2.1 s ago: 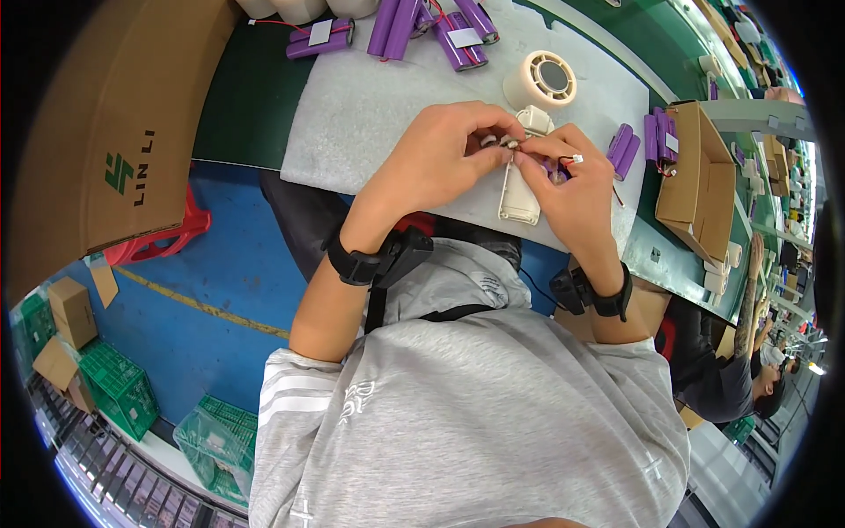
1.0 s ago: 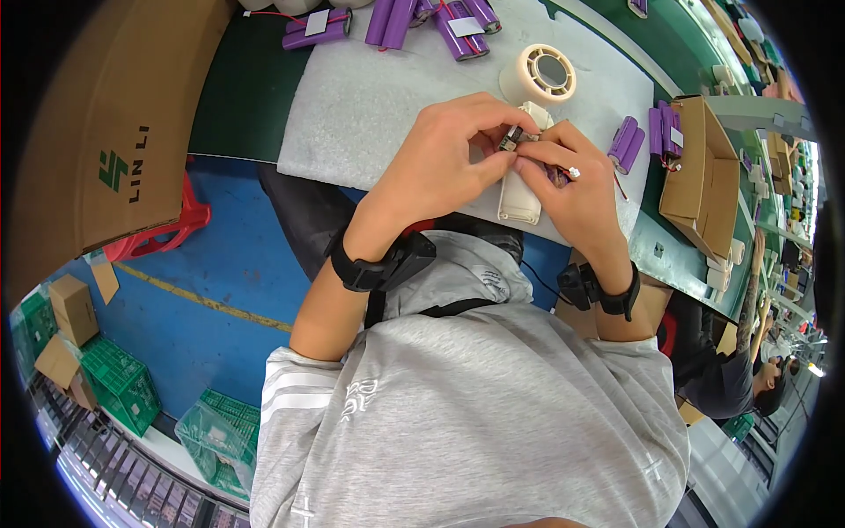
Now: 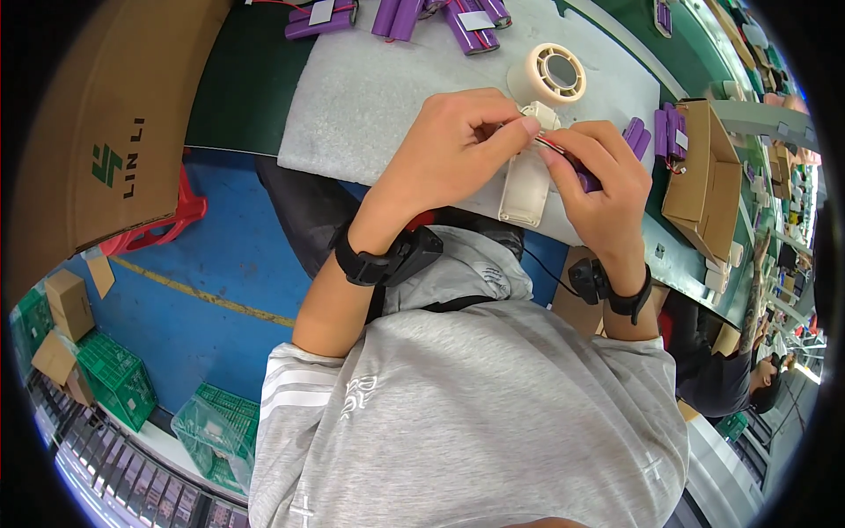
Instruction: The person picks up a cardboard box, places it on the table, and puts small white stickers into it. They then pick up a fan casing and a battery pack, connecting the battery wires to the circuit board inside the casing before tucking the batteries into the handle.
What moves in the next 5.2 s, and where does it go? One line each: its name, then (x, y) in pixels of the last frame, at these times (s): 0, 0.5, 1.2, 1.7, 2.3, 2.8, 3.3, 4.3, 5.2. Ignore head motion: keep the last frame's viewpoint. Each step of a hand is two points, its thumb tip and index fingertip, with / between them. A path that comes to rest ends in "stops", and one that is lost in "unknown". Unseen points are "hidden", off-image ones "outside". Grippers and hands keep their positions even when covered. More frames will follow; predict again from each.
purple battery pack: (588, 177) (583, 170) (579, 164) (575, 168) (573, 161) (574, 160) (588, 165) (583, 163) (576, 173)
small green circuit board: (510, 134) (509, 128) (516, 122) (533, 127) (541, 128) (541, 124) (542, 129) (535, 130) (535, 141)
left hand: (526, 131)/(521, 136) (514, 155)/(528, 119) (510, 148)/(521, 114) (509, 142)/(530, 103) (506, 137)/(524, 114) (514, 139)/(526, 116) (524, 147)/(542, 112) (517, 147)/(535, 115) (516, 145)/(551, 133)
right hand: (548, 152)/(551, 139) (544, 156)/(541, 139) (538, 155)/(538, 143) (544, 145)/(543, 106) (536, 140)/(541, 105) (536, 136)/(545, 104) (552, 140)/(558, 122) (549, 137)/(553, 123) (559, 164)/(570, 149)

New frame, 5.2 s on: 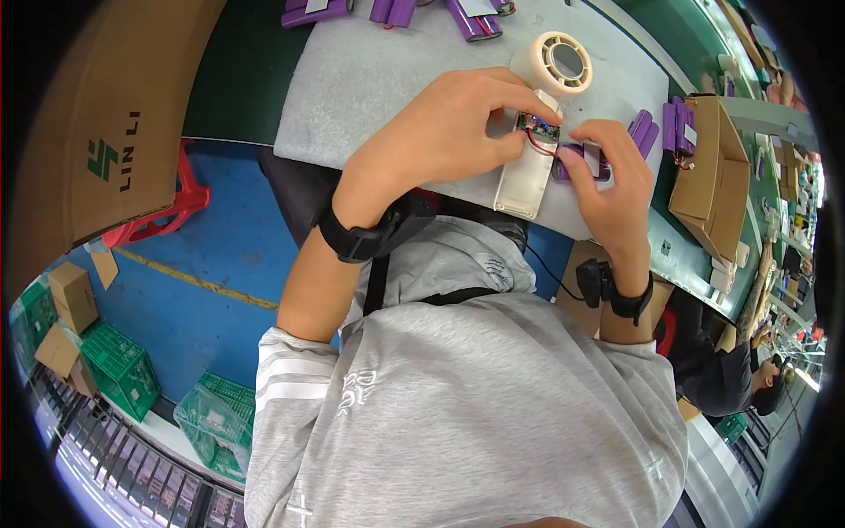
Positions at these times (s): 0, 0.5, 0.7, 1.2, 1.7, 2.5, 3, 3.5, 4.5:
purple battery pack: (581, 162) (575, 159) (564, 163) (561, 159) (557, 158) (573, 156) (574, 202) (583, 206) (532, 182)
small white sticker: (593, 160) (589, 154) (577, 155) (572, 151) (568, 150) hidden hidden hidden hidden
left hand: (519, 132)/(555, 120) (519, 138)/(546, 120) (510, 142)/(540, 123) (497, 133)/(528, 113) (501, 137)/(532, 114) (504, 137)/(532, 116) (511, 138)/(544, 111) (527, 142)/(551, 114) (522, 128)/(558, 119)
right hand: (564, 153)/(575, 138) (595, 173)/(599, 163) (578, 182)/(580, 178) (578, 173)/(583, 169) (571, 177)/(579, 165) (614, 170)/(625, 124) (575, 216)/(558, 166) (585, 265)/(559, 156) (521, 226)/(537, 156)

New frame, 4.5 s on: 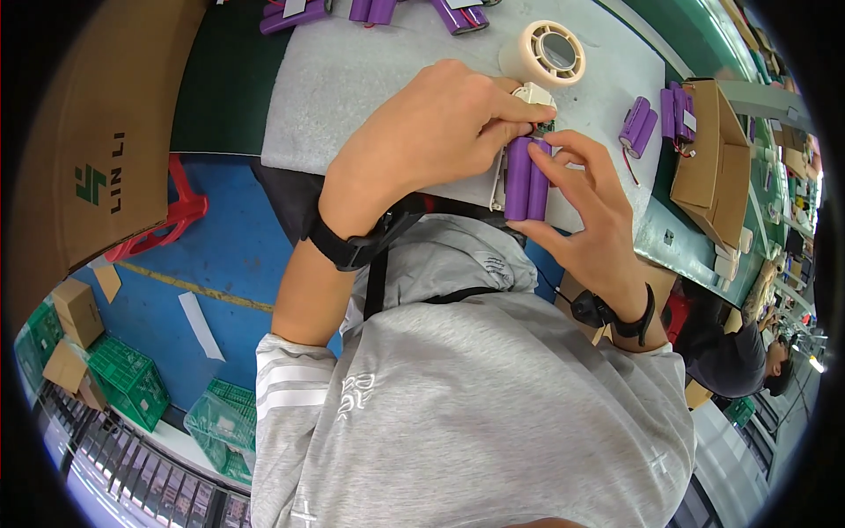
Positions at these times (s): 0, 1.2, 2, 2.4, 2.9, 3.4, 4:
purple battery pack: (527, 180) (523, 168) (524, 158) (531, 178) (520, 168) hidden hidden
second purple battery pack: (638, 127) (638, 127) (638, 127) (638, 127) (638, 127) (644, 125) (651, 99)
small green circuit board: (543, 127) (543, 124) (530, 130) (524, 133) (529, 125) hidden hidden
left hand: (514, 124)/(551, 112) (525, 136)/(552, 110) (523, 159)/(545, 110) (522, 179)/(542, 121) (516, 160)/(543, 98) (497, 122)/(506, 83) (488, 109)/(493, 77)
right hand: (518, 224)/(531, 152) (518, 212)/(546, 187) (516, 199)/(542, 134) (525, 150)/(531, 142) (515, 214)/(527, 146) (638, 92)/(660, 66) (658, 94)/(630, 59)

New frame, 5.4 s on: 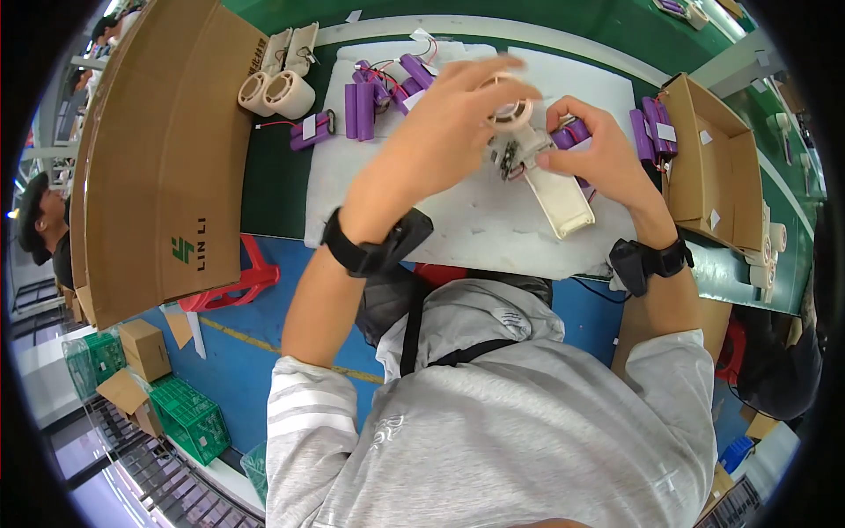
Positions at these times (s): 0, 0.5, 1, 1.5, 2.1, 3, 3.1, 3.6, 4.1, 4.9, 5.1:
second cream handheld fan casing: (536, 156) (523, 157) (521, 157) (520, 158) (516, 161) (509, 166) (508, 167) (513, 169) (510, 177) (497, 182) (494, 183)
second purple battery pack: (572, 137) (563, 152) (556, 157) (557, 160) (556, 170) (557, 173) (557, 174) (567, 159) (601, 183) (596, 200) (584, 208)
second small green circuit board: (507, 157) (502, 152) (513, 153) (516, 154) (515, 165) (507, 171) (507, 171) (509, 176) (512, 180) (500, 187) (498, 188)
left hand: (499, 140)/(528, 105) (503, 176)/(510, 132) (508, 174)/(510, 130) (508, 175)/(515, 141) (513, 182)/(524, 144) (514, 192)/(519, 160) (513, 192)/(519, 160) (508, 179)/(527, 158) (510, 194)/(533, 167) (508, 197)/(523, 170) (518, 194)/(527, 171)
right hand: (543, 158)/(551, 137) (535, 172)/(549, 153) (530, 169)/(536, 147) (536, 167)/(538, 152) (541, 177)/(535, 159) (537, 175)/(534, 156) (538, 176)/(534, 156) (548, 174)/(549, 150) (596, 211)/(587, 147) (595, 154)/(576, 177) (562, 177)/(557, 189)

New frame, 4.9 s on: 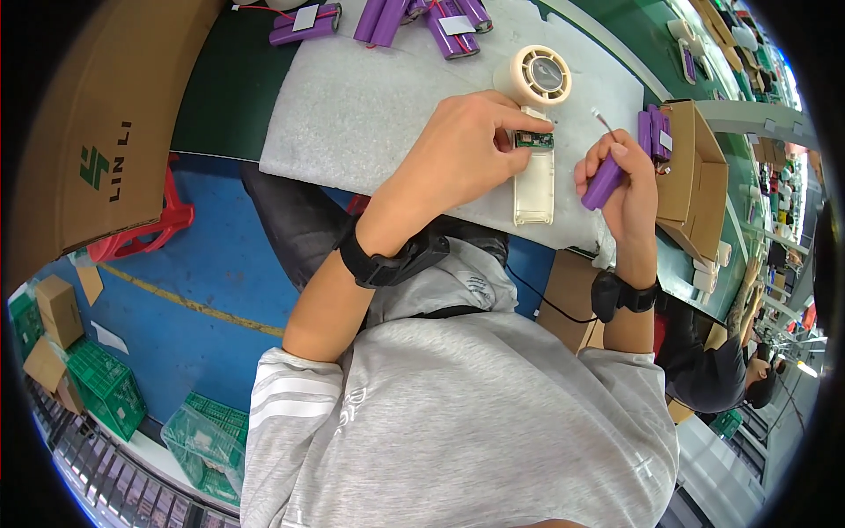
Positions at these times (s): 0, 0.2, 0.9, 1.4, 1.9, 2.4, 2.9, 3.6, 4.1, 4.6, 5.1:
second purple battery pack: (605, 180) (593, 184) (581, 190) (577, 194) (570, 197) (560, 194) (563, 194) (580, 172) (557, 164) (557, 168) (558, 176)
left hand: (523, 153)/(543, 130) (535, 153)/(546, 132) (535, 145)/(546, 128) (526, 151)/(551, 129) (523, 151)/(551, 128) (517, 149)/(552, 127) (516, 149)/(552, 126) (520, 156)/(543, 132) (509, 155)/(530, 134) stops
right hand: (618, 137)/(592, 152) (581, 148)/(567, 158) (551, 161)/(550, 152) (548, 169)/(546, 160) (543, 174)/(542, 165) (533, 171)/(534, 168) (537, 169)/(537, 165) (543, 150)/(553, 126) (527, 157)/(535, 122) (527, 166)/(542, 125) (568, 194)/(574, 181)

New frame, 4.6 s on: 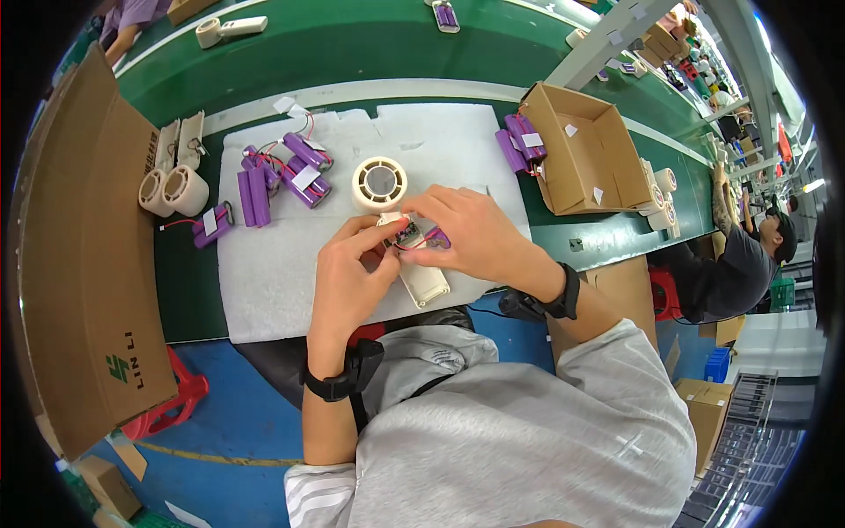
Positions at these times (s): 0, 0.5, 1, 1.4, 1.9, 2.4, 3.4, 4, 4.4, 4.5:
second purple battery pack: (438, 238) (446, 242) (446, 242) (446, 243) (451, 240) (455, 236) (470, 250) (472, 272) (442, 274) (433, 275)
right hand: (415, 251)/(408, 212) (461, 251)/(461, 237) (465, 249)/(460, 237) (468, 247)/(464, 239) (471, 242)/(472, 233) (476, 241)/(478, 235) (482, 264)/(450, 228) (500, 314)/(440, 241) (466, 306)/(425, 243) (458, 302)/(420, 241)

